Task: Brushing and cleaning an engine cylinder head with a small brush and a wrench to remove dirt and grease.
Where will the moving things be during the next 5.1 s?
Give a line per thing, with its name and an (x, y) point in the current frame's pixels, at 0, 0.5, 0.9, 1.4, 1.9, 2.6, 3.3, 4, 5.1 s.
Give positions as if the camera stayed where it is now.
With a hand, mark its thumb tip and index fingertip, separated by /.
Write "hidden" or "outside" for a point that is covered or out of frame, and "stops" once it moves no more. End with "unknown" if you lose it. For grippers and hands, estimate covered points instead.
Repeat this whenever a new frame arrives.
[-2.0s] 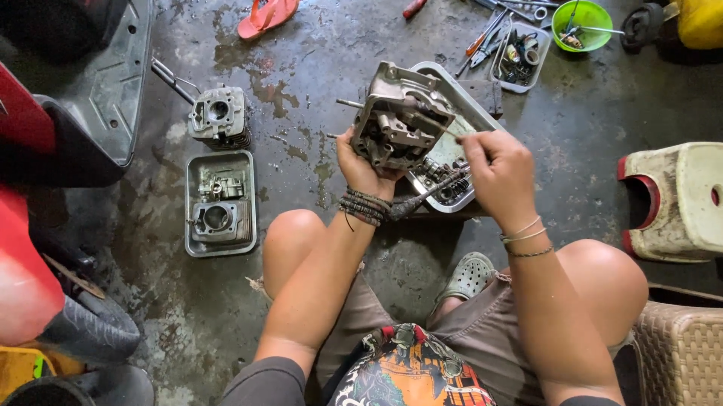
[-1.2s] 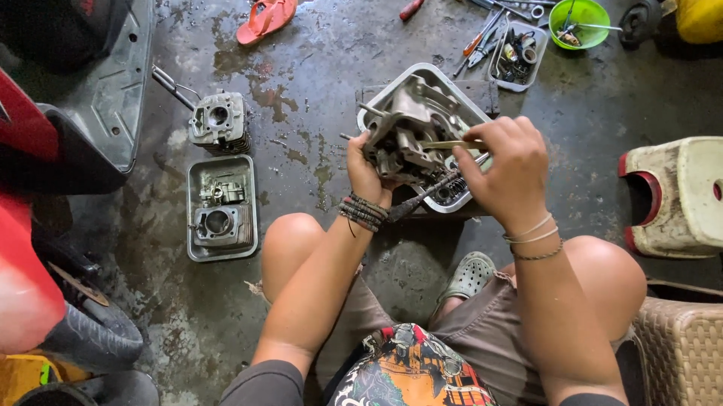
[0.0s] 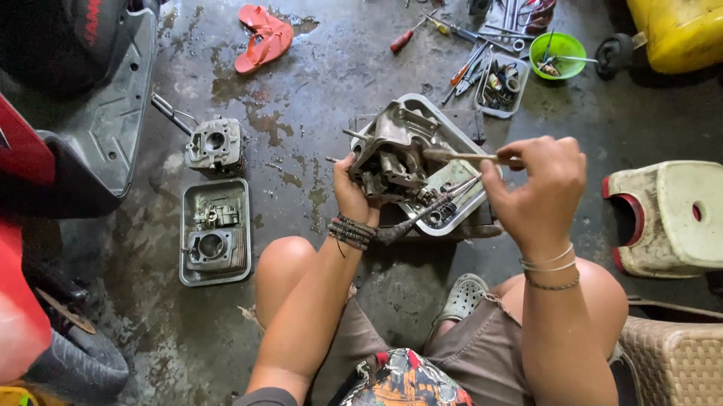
grey metal engine cylinder head with studs: (391, 157) (396, 158) (394, 157) (396, 159) (395, 156) (400, 160) (394, 156) (379, 144) (384, 144)
small brush with pale handle: (469, 157) (459, 164) (459, 160) (444, 169) (444, 167) (450, 160) (478, 147) (465, 163) (442, 172)
left hand: (351, 156)/(373, 150) (354, 158)/(371, 149) (355, 158)/(371, 147) (353, 160)/(372, 150) (351, 158)/(375, 147) (356, 161)/(375, 152) (348, 159)/(372, 153) (333, 159)/(366, 141) (337, 153)/(363, 146)
right hand: (484, 161)/(500, 159) (468, 167)/(484, 167) (469, 167)/(484, 163) (441, 172)/(455, 169) (451, 170)/(464, 167) (459, 161)/(471, 160) (503, 150)/(515, 153) (479, 166)/(487, 164) (435, 174)/(447, 169)

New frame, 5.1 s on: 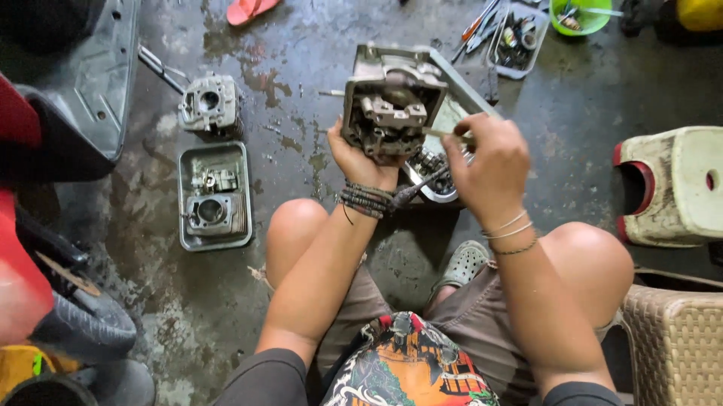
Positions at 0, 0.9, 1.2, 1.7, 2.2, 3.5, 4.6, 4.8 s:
grey metal engine cylinder head with studs: (391, 105) (378, 100) (384, 105) (378, 104) (380, 105) (374, 104) (370, 102) (375, 101)
small brush with pale handle: (452, 136) (476, 121) (446, 134) (431, 139) (446, 119) (419, 138) (434, 145) (433, 140)
left hand: (340, 114)/(368, 107) (329, 113)/(363, 105) (336, 117)/(365, 112) (330, 110)/(358, 107) (333, 110)/(360, 109) (330, 103)/(355, 106) stops
right hand: (443, 139)/(457, 133) (485, 127)/(501, 125) (454, 143)/(457, 139) (445, 154)/(435, 143) (462, 139)/(452, 122) (430, 161)/(420, 142) (443, 159)/(429, 141) (442, 154)/(426, 136)

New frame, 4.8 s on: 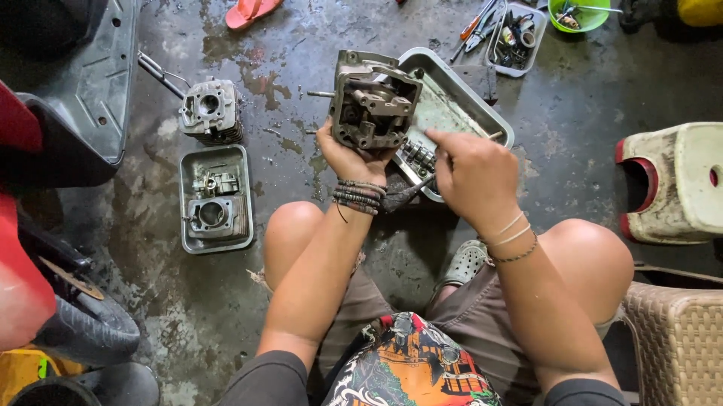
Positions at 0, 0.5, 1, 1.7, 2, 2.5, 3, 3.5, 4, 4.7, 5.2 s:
grey metal engine cylinder head with studs: (374, 101) (366, 102) (379, 106) (392, 109) (387, 108) (396, 110) (390, 110) (392, 111) (396, 112) (382, 106) (385, 108)
small brush with pale handle: (433, 140) (431, 152) (452, 157) (452, 152) (442, 154) (458, 140) (462, 150) (458, 152) (460, 130) (443, 139) (446, 133)
left hand: (330, 103)/(352, 108) (321, 109)/(347, 109) (333, 111)/(361, 112) (343, 114)/(371, 111) (341, 113)/(368, 113) (349, 113)/(379, 115) (343, 115)/(373, 119) (344, 115)/(374, 118) (348, 117)/(375, 119) (332, 113)/(362, 113) (337, 116)/(366, 117)
right hand: (442, 153)/(425, 136) (417, 188)/(416, 136) (440, 139)/(428, 139) (439, 134)/(429, 133) (431, 139)/(420, 143) (454, 126)/(441, 134) (454, 135)/(439, 145) (452, 139)/(440, 148) (452, 117)/(449, 118) (442, 129)/(451, 148) (445, 124)/(447, 145)

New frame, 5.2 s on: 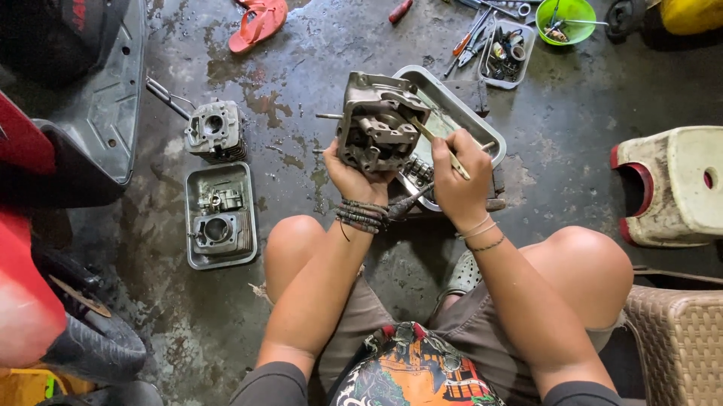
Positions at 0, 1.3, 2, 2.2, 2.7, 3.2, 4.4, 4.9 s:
grey metal engine cylinder head with studs: (381, 124) (382, 127) (398, 134) (382, 126) (381, 125) (380, 124) (392, 134) (397, 135)
left hand: (336, 133)/(363, 133) (336, 131)/(366, 131) (352, 132)/(383, 137) (338, 130)/(368, 132) (335, 129)/(367, 131) (335, 130)/(365, 129) (345, 141)/(366, 132) (350, 144)/(370, 133)
right hand: (439, 137)/(442, 157) (436, 138)/(436, 159) (435, 131)/(436, 149) (440, 140)/(438, 160) (433, 142)/(436, 160) (438, 143)/(442, 163) (440, 130)/(435, 141) (447, 133)/(441, 154)

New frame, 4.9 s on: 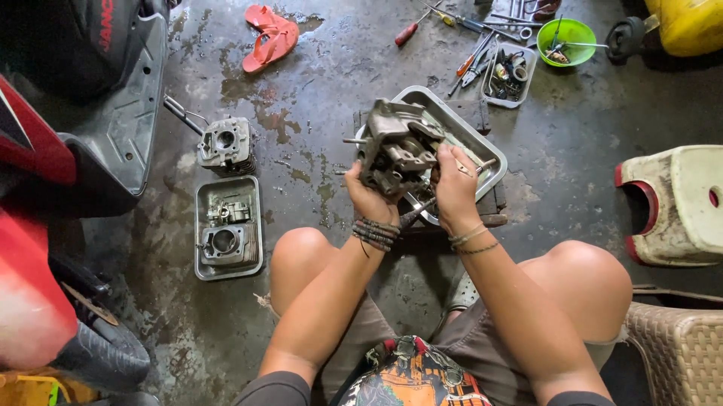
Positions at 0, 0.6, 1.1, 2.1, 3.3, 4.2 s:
grey metal engine cylinder head with studs: (400, 149) (397, 150) (389, 147) (394, 144) (396, 146) (379, 140)
small brush with pale handle: (454, 161) (447, 159) (441, 161) (437, 160) (443, 168) (440, 167)
left hand: (355, 158)/(375, 147) (353, 155)/(379, 149) (345, 156)/(370, 148) (349, 149)/(378, 150) (352, 148)/(378, 149) (337, 145)/(363, 141)
right hand: (448, 148)/(442, 168) (439, 146)/(438, 172) (431, 153)/(438, 175) (428, 158)/(440, 167) (435, 164)/(445, 179) (441, 167)/(443, 186)

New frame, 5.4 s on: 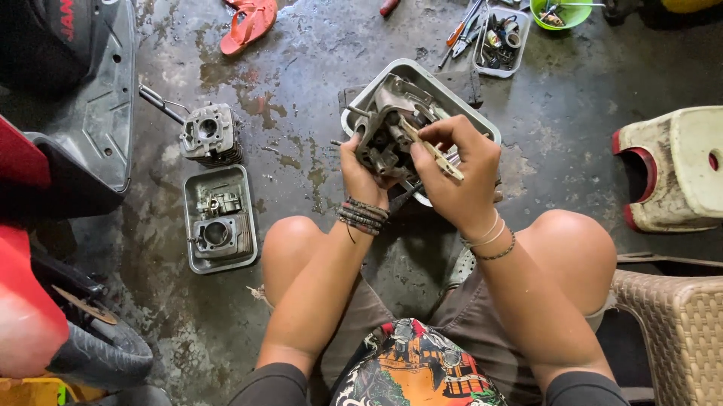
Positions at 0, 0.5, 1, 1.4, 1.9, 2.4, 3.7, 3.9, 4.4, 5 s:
grey metal engine cylinder head with studs: (395, 135) (390, 136) (389, 134) (389, 132) (390, 133) (381, 124) (379, 120) (374, 122) stops
small brush with pale handle: (432, 150) (420, 153) (414, 144) (417, 143) (417, 143) (416, 140) (394, 131) (411, 122) stops
left hand: (357, 136)/(381, 136) (356, 132)/(373, 131) (358, 132)/(376, 128) (361, 130)/(377, 131) (357, 125)/(382, 131) (346, 127)/(370, 128) (335, 132)/(362, 126) (325, 131)/(353, 126) (338, 134)/(366, 129) (334, 134)/(362, 129)
right hand: (415, 142)/(421, 138) (403, 144)/(397, 138) (402, 137)/(402, 134) (408, 135)/(409, 135) (399, 131)/(397, 128) (400, 132)/(395, 127) (391, 152)/(388, 144) (413, 137)/(411, 132) stops

